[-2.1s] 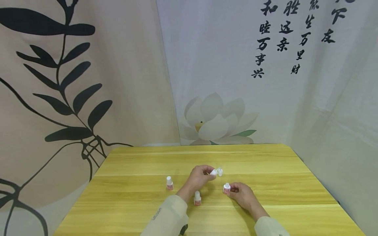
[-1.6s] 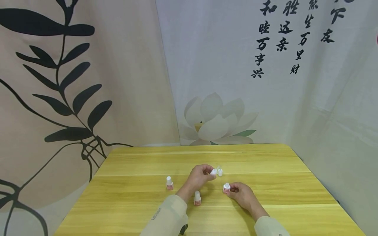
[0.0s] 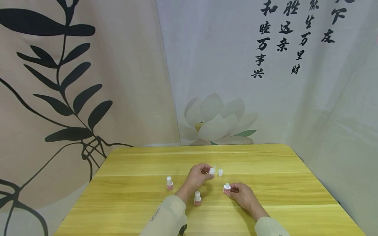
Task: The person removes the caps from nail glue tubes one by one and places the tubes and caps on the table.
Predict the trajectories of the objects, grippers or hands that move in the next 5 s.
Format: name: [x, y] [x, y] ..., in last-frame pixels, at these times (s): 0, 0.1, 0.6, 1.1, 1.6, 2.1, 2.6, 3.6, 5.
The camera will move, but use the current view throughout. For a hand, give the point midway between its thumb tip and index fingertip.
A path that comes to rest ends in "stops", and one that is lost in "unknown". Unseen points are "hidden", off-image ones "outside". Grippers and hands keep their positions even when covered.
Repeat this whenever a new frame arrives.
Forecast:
white nail glue cap with brush: [212, 171] [212, 171] [209, 170] [206, 168] [203, 167] [200, 169] [197, 169] [196, 178] [197, 186]
left hand: [210, 174] [209, 174] [208, 172] [205, 170] [201, 169] [199, 170] [196, 171] [195, 180] [194, 189]

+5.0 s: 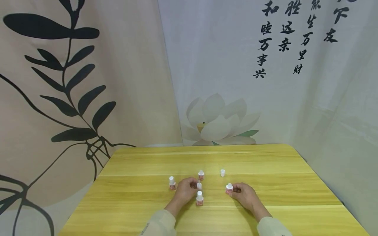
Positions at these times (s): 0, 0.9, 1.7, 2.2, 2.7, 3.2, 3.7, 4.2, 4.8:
left hand: [196, 189] [195, 189] [192, 188] [190, 185] [186, 181] [188, 186] [192, 188] [194, 191] [196, 193]
right hand: [225, 191] [225, 191] [227, 190] [233, 188] [220, 186] [203, 196] [197, 200] [196, 201] [196, 203]

